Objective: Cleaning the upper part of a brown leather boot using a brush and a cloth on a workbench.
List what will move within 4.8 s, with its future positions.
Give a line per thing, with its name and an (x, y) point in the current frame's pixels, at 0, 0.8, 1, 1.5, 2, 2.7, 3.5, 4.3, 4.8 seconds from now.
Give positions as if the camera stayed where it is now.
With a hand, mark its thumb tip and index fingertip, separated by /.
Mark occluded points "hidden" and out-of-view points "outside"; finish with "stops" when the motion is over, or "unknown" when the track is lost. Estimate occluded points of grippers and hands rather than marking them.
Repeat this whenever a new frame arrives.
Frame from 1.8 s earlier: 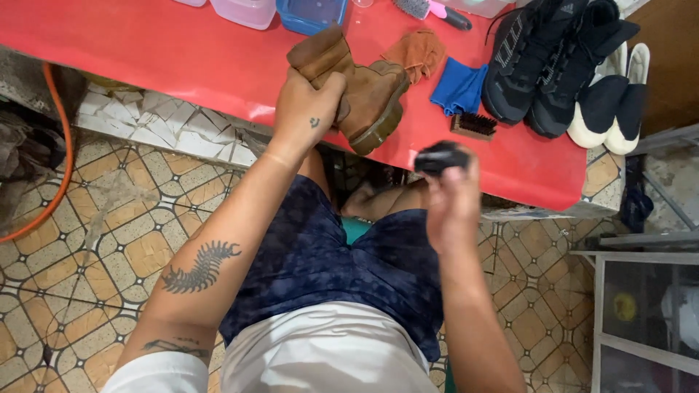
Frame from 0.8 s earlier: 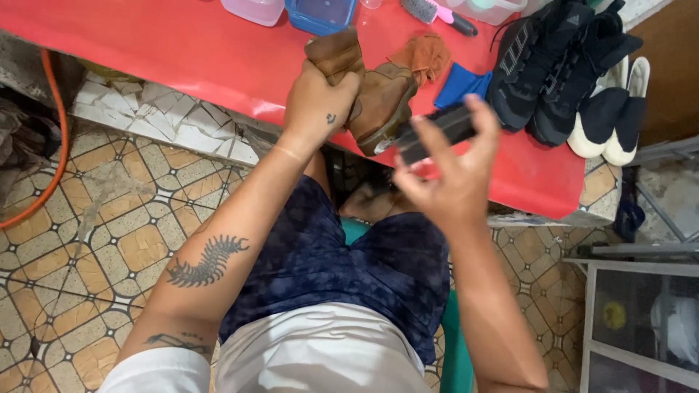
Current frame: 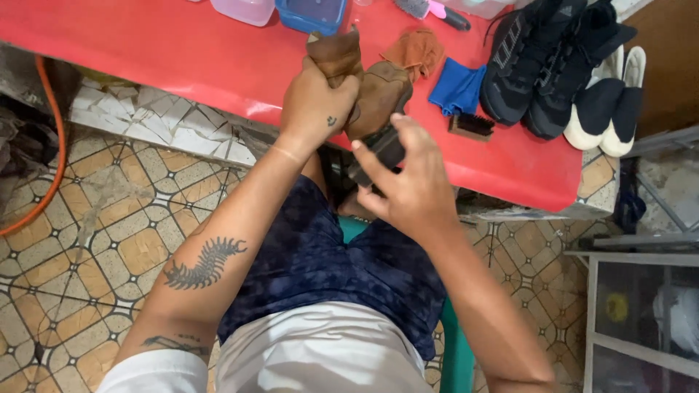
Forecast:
brown leather boot: (367, 92) (322, 99) (312, 99) (335, 79) (361, 45) (411, 19) (418, 20) (412, 28) (414, 21)
black shoe brush: (380, 153) (513, 154) (511, 157) (515, 146) stops
orange cloth: (414, 51) (414, 51) (414, 51) (414, 51) (432, 51) (461, 51) (443, 54) (469, 38) (461, 18)
left hand: (349, 79)/(329, 72) (308, 83)/(289, 71) (293, 90)/(277, 88) (323, 61)/(299, 63) (357, 5)/outside outside outside outside outside
right hand: (363, 179)/(359, 143) (536, 167)/(537, 160) (532, 167)/(532, 165) (412, 86)/(437, 44) (443, 54)/(440, 52) (453, 81)/(451, 49) (418, 80)/(428, 68) (447, 62)/(445, 55) (393, 70)/(460, 31)

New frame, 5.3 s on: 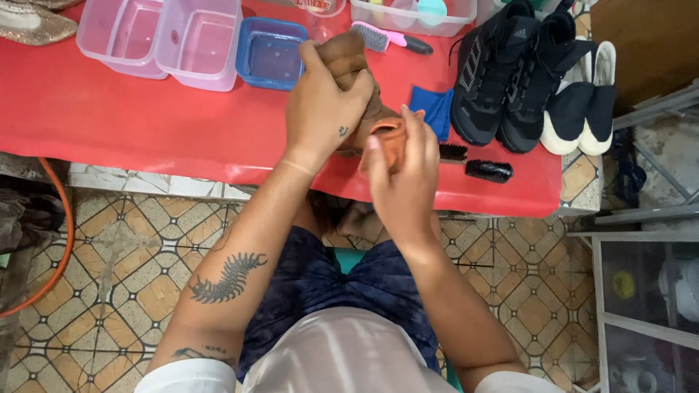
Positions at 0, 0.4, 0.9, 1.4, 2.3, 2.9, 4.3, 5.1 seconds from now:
brown leather boot: (363, 100) (349, 107) (303, 121) (296, 131) (288, 128) (302, 151) (359, 127) (345, 123)
orange cloth: (388, 142) (408, 148) (410, 136) (419, 133) stops
left hand: (361, 75)/(326, 57) (343, 76)/(309, 54) (287, 94)/(255, 65) (275, 107)/(244, 74) (248, 125)/(236, 84) (224, 141)/(207, 104) (370, 196)/(359, 88) (359, 192)/(341, 90)
right hand: (376, 142)/(404, 108) (405, 127)/(411, 115) (400, 138)/(405, 122) (377, 168)/(384, 149) (384, 183)/(389, 169) (373, 171)/(400, 128) (371, 172)/(403, 79) (456, 171)/(515, 174)

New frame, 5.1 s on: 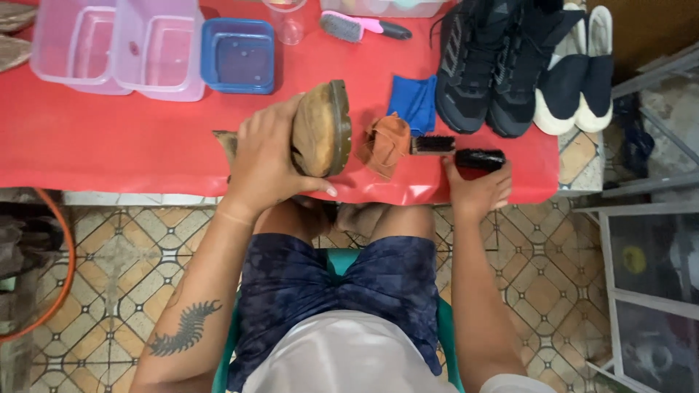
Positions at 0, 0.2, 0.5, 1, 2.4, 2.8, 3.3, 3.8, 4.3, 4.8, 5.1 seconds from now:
black shoe brush: (479, 159) (484, 160) (483, 148) (366, 157) (338, 165) (343, 154) (343, 112) (344, 144) (335, 133) (332, 165) (335, 170)
left hand: (334, 202)/(303, 95) (336, 200)/(298, 94) (337, 196)/(300, 90) (335, 192)/(301, 88) (336, 180)/(296, 94) (337, 180)/(298, 97) (339, 185)/(302, 99) (336, 189)/(298, 103) (334, 180)/(289, 96) (333, 179)/(290, 96) (337, 183)/(295, 98)
right hand: (444, 163)/(507, 161) (459, 163)/(515, 159) (467, 161)/(514, 134) (352, 191)/(388, 124) (349, 205)/(335, 144) (347, 183)/(340, 125) (344, 147)/(358, 64) (353, 178)/(330, 109) (330, 162)/(343, 101) (337, 197)/(321, 148) (338, 195)/(319, 144)

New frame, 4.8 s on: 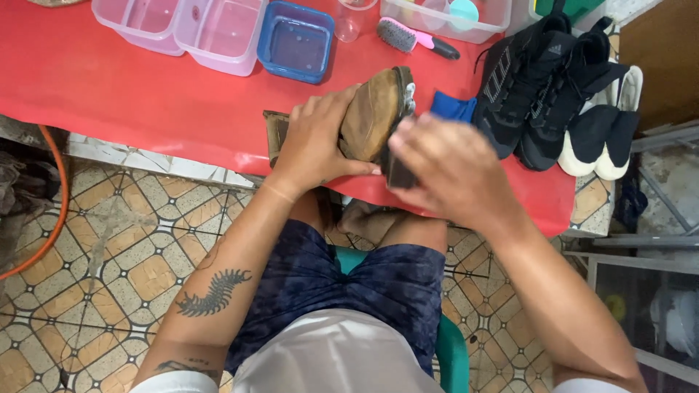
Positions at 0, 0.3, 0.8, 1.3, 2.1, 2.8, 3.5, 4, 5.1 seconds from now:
brown leather boot: (367, 116) (369, 121) (370, 143) (367, 147) stops
black shoe brush: (402, 158) (408, 163) (441, 125) (440, 95) (441, 105) (440, 103) (433, 113) (434, 120) (431, 127)
left hand: (381, 174)/(359, 87) (385, 179)/(363, 90) (378, 198)/(374, 110) stops
right hand: (391, 191)/(394, 140) (393, 189)/(398, 135) (436, 169)/(433, 74) (427, 110)/(443, 52) (404, 148)/(460, 51) (404, 148)/(460, 47) (401, 160)/(445, 62) (410, 168)/(445, 67) (405, 168)/(441, 72)

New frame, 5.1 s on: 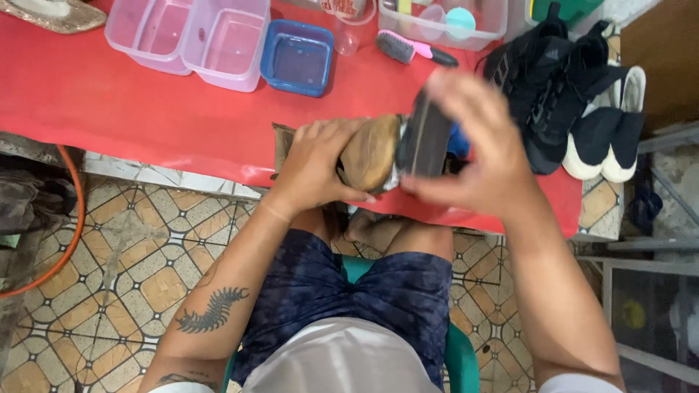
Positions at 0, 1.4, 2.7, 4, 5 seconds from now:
brown leather boot: (364, 153) (360, 137) (361, 152) (360, 151) (349, 136)
black shoe brush: (425, 136) (396, 173) (423, 146) (409, 170) (526, 198)
left hand: (375, 203)/(368, 121) (371, 193)/(357, 107) (374, 203)/(365, 121) (375, 202)/(363, 119) (367, 195)/(346, 111)
right hand: (402, 176)/(431, 84) (390, 201)/(399, 150) (397, 184)/(435, 98) (395, 213)/(395, 118) (555, 201)/(533, 207)

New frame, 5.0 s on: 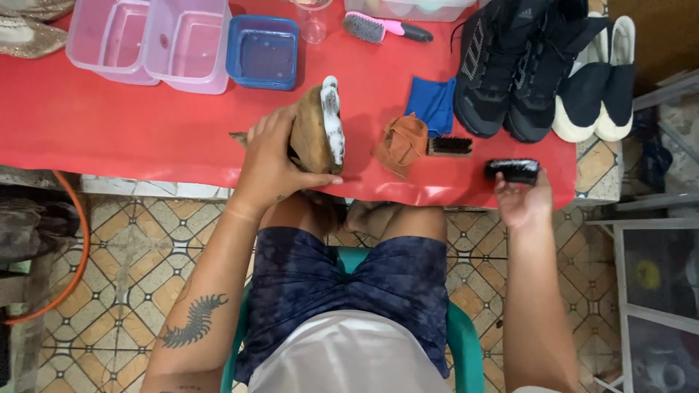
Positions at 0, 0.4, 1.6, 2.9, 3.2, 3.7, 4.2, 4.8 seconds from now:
brown leather boot: (312, 129) (315, 129) (317, 125) (337, 157) (332, 156) (331, 156) (331, 154) (314, 131)
orange cloth: (402, 143) (402, 143) (354, 174) (385, 108) (399, 93) (378, 105) (374, 156) (413, 149)
left hand: (339, 186)/(306, 103) (342, 185)/(308, 104) (343, 194)/(306, 101) (349, 212)/(336, 122) (349, 216)/(326, 125) (343, 210)/(328, 120) (347, 210)/(333, 119) (338, 193)/(301, 108)
right hand: (546, 170)/(524, 179) (544, 170)/(528, 173) (349, 181)/(354, 160) (372, 102)/(387, 101) (390, 89)/(405, 77) (373, 100)/(369, 83) (368, 162)/(361, 152) (408, 143)/(412, 134)

